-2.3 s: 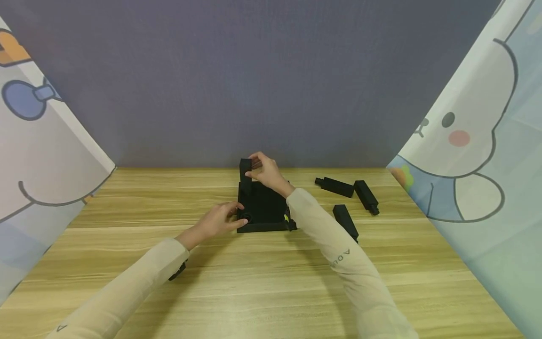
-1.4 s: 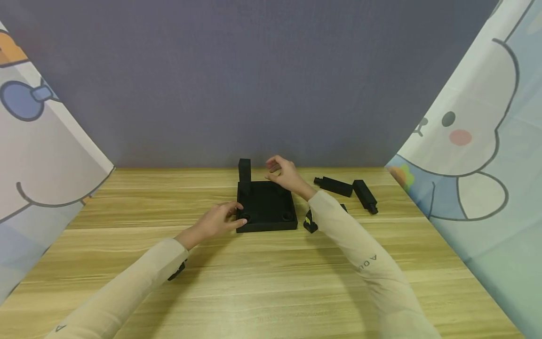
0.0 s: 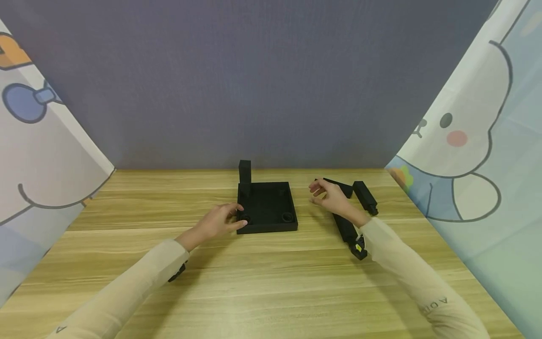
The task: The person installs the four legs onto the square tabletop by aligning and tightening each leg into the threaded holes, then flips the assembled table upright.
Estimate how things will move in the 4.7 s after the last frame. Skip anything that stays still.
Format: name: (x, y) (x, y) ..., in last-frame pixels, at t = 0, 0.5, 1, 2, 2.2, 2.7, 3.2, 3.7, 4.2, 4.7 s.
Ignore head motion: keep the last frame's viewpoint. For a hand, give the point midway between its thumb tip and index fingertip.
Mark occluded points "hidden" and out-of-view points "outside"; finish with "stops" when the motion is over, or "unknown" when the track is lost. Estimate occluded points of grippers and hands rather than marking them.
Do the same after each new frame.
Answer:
black square table leg with threaded tip: (346, 227) (346, 227) (346, 227) (346, 226) (346, 226) (347, 226) (347, 225) (347, 223) (347, 211) (347, 200)
right hand: (311, 195) (328, 201) (339, 206) (338, 212) (338, 213) (339, 212) (340, 211) (341, 208) (344, 196) (346, 183)

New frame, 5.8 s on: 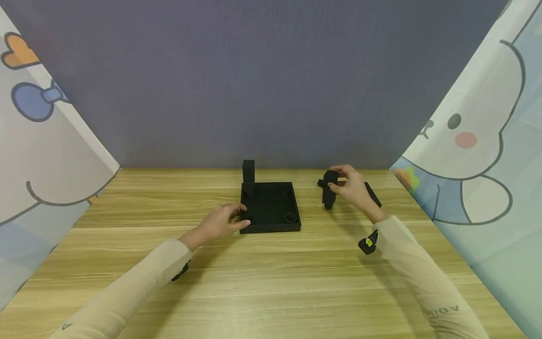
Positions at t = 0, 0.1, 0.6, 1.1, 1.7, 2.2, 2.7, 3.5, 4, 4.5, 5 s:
black square table leg with threaded tip: (329, 189) (328, 189) (322, 183) (313, 174) (300, 168) (291, 171) (287, 174) stops
right hand: (332, 178) (330, 177) (323, 171) (315, 162) (301, 156) (291, 157) (287, 161) stops

